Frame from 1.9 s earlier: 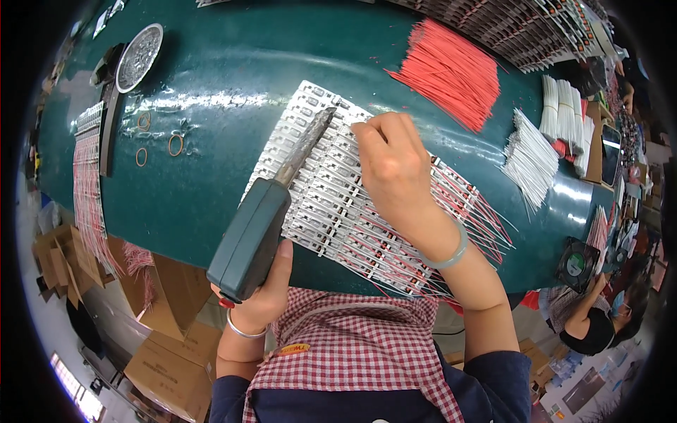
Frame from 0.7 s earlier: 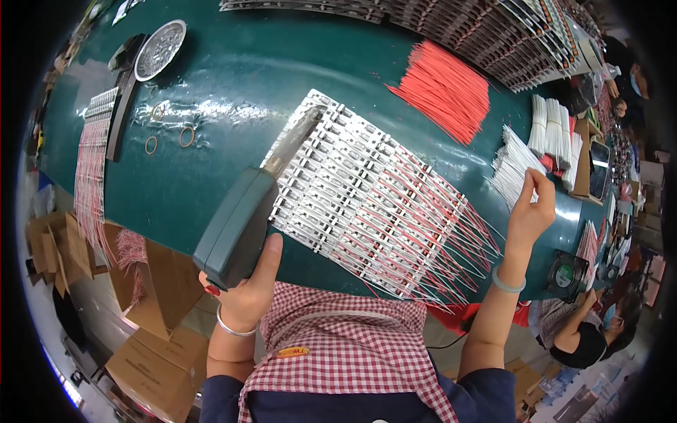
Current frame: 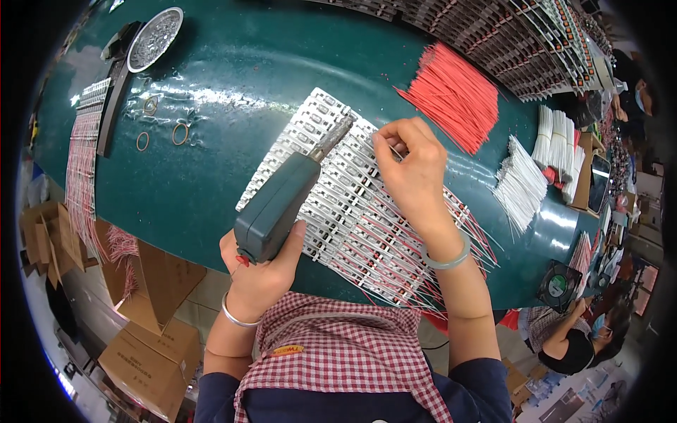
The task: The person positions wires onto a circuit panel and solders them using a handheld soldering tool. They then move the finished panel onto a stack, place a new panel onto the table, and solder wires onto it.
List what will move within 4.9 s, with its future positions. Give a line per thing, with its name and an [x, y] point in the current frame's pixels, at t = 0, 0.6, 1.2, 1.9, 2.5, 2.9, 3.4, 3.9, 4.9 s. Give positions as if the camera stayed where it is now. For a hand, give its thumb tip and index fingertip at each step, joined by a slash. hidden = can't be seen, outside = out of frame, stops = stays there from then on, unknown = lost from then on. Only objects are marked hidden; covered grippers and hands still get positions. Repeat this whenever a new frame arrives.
dark green soldering gun: [286, 192] [293, 189] [270, 194] [262, 198] [257, 199] [252, 203] [273, 184] [297, 179] [281, 188]
bunch of red wires: hidden hidden hidden hidden [468, 97] [415, 89] [402, 139] stops
left hand: [300, 225]/[290, 215] [303, 223]/[296, 211] [288, 225]/[278, 219] [287, 235]/[273, 222] [283, 236]/[270, 221] [278, 239]/[262, 223] [292, 224]/[282, 211] [307, 215]/[299, 208] [297, 226]/[286, 214]
right hand: [381, 137]/[385, 137] [380, 139]/[383, 137] [401, 130]/[404, 127] [442, 107]/[439, 100] [450, 98]/[441, 88] [408, 115]/[405, 114] [384, 133]/[380, 124] [385, 143]/[377, 124] [386, 143]/[381, 126]

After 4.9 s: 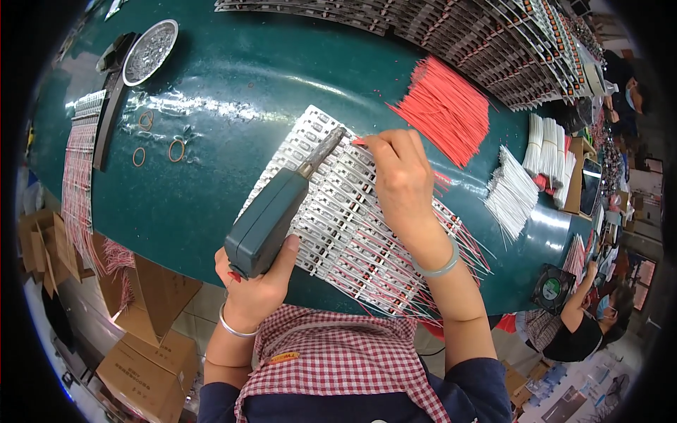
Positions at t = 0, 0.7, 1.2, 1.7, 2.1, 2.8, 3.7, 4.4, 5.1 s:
dark green soldering gun: [276, 205] [283, 210] [271, 215] [268, 221] [277, 221] [275, 221] [259, 224] [273, 227] [266, 230]
bunch of red wires: [391, 157] [386, 166] [384, 165] [382, 173] [379, 174] [379, 175] [379, 177] [375, 181] [374, 181]
left hand: [293, 242]/[282, 230] [293, 243]/[283, 228] [287, 247]/[275, 231] [279, 253]/[269, 242] [288, 250]/[279, 239] [287, 251]/[277, 236] [280, 258]/[264, 240] [284, 257]/[275, 246] [282, 260]/[272, 252]
right hand: [378, 158]/[372, 141] [370, 168]/[362, 150] [368, 168]/[361, 151] [363, 175]/[360, 161] [362, 174]/[356, 160] [363, 175]/[357, 161] [363, 177]/[357, 164] [358, 181]/[351, 167] [357, 181]/[353, 169]

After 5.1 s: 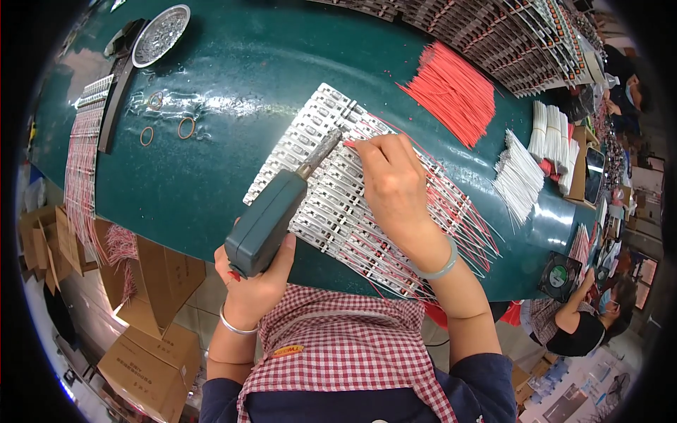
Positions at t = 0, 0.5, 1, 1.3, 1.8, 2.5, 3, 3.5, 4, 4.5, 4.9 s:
dark green soldering gun: [275, 206] [271, 214] [278, 214] [269, 218] [257, 226] [273, 227] [261, 230] [265, 237] [269, 237] [261, 245] [267, 244]
bunch of red wires: [384, 160] [382, 166] [381, 166] [379, 166] [378, 174] [375, 176] [375, 175] [372, 183] [372, 182] [369, 190] [367, 189]
left hand: [291, 238]/[280, 229] [285, 245]/[274, 235] [288, 243]/[280, 233] [283, 248]/[273, 236] [275, 255]/[262, 237] [283, 253]/[274, 243] [277, 259]/[267, 243] [278, 261]/[269, 250] [280, 264]/[273, 253] [276, 270]/[267, 258] [278, 270]/[269, 258]
right hand: [367, 160]/[363, 147] [365, 170]/[359, 153] [363, 168]/[357, 153] [360, 166]/[356, 154] [361, 172]/[355, 160] [358, 173]/[348, 163] [357, 177]/[350, 162] [355, 184]/[348, 169] [356, 184]/[348, 168] [352, 189]/[345, 176] [353, 188]/[342, 177]

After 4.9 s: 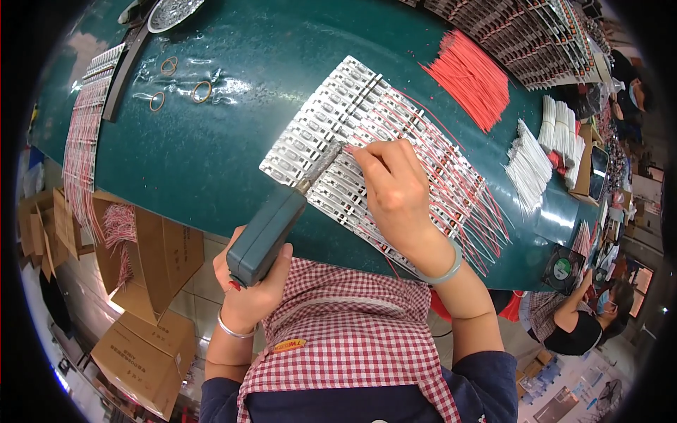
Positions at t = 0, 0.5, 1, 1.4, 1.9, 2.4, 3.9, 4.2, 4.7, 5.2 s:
dark green soldering gun: [276, 219] [277, 219] [278, 219] [279, 218] [268, 224] [266, 229] [263, 238] [266, 239] [244, 245] [238, 235]
bunch of red wires: [384, 166] [385, 166] [385, 167] [385, 167] [384, 167] [382, 176] [378, 180] [378, 181] [379, 180] hidden
left hand: [286, 248]/[278, 234] [287, 248]/[280, 235] [287, 247]/[281, 234] [287, 247]/[281, 235] [284, 253]/[274, 236] [280, 257]/[272, 241] [277, 262]/[270, 246] [278, 263]/[272, 249] [267, 264]/[256, 245] [260, 255]/[245, 232]
right hand: [368, 166]/[359, 152] [367, 169]/[360, 150] [369, 166]/[360, 152] [369, 165]/[360, 151] [369, 165]/[360, 151] [367, 175]/[359, 160] [359, 178]/[353, 167] [358, 178]/[353, 167] [359, 174]/[355, 165] [465, 82]/[465, 76]

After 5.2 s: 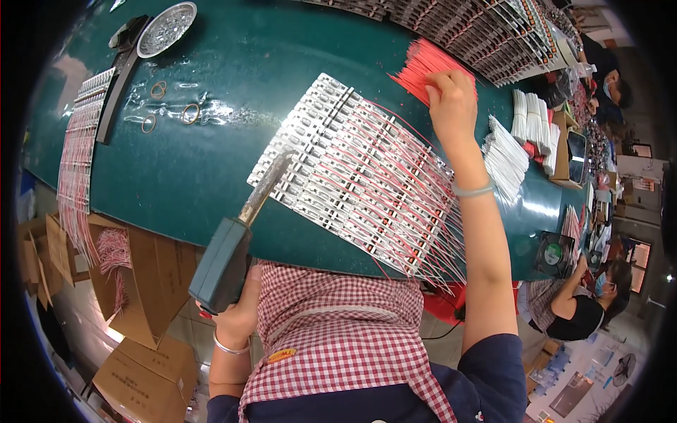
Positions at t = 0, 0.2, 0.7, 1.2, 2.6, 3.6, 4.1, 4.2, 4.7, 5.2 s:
dark green soldering gun: [226, 251] [226, 252] [224, 254] [237, 260] [243, 263] [252, 266] [254, 265] [247, 269] [237, 268] [236, 267]
few red wires: hidden [433, 78] [455, 69] [325, 191] [330, 189] [322, 193] [322, 193] [322, 193] [337, 212] hidden
left hand: [249, 269]/[233, 247] [250, 270]/[234, 248] [251, 272]/[234, 251] [257, 282]/[244, 265] [263, 284]/[251, 269] [265, 288]/[257, 276] [264, 287]/[256, 277] [262, 288]/[253, 277] [258, 288]/[245, 274] [258, 288]/[246, 274]
right hand: [430, 87]/[429, 81] [426, 81]/[427, 77] [455, 72]/[458, 63] [335, 200]/[325, 191] [338, 201]/[334, 189] [321, 198]/[316, 193] [321, 198]/[317, 193] [321, 199]/[317, 193] [357, 193]/[359, 187] [342, 193]/[348, 190]

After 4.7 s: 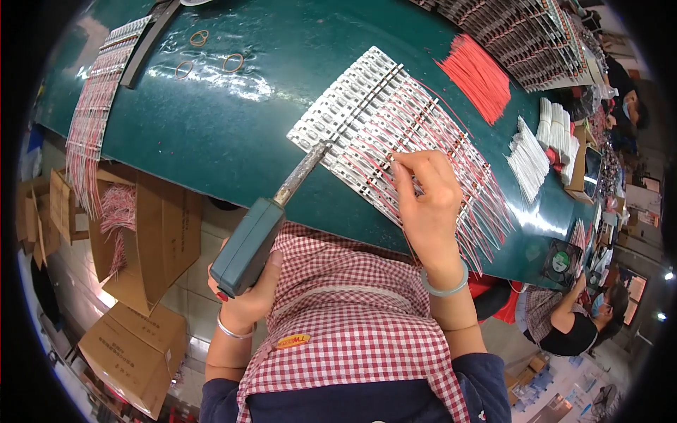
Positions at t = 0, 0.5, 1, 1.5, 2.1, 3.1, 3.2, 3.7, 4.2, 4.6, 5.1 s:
dark green soldering gun: [256, 232] [256, 230] [258, 228] [250, 225] [258, 233] [258, 233] [252, 230] [235, 200] [234, 191] [145, 246] [142, 352]
white circuit panel with wires: [394, 148] [394, 148] [394, 148] [394, 148] [394, 148] [394, 148] [394, 148] [397, 153] [392, 163] [329, 91] [105, 101]
left hand: [276, 256]/[265, 239] [276, 255]/[265, 239] [278, 252]/[267, 240] [272, 252]/[260, 239] [275, 258]/[264, 248] [277, 257]/[268, 245] [272, 255]/[262, 240] [263, 227]/[257, 203] [257, 216]/[253, 197] [170, 247]/[160, 232] [148, 338]/[142, 338]
right hand: [395, 169]/[399, 162] [378, 167]/[385, 165] [382, 156]/[388, 158] [475, 199]/[480, 197] [357, 166]/[357, 164] [352, 166]/[355, 165] [353, 164]/[357, 164] [438, 125]/[451, 125] [424, 142]/[430, 141] [392, 67]/[379, 68] [122, 67]/[128, 68]

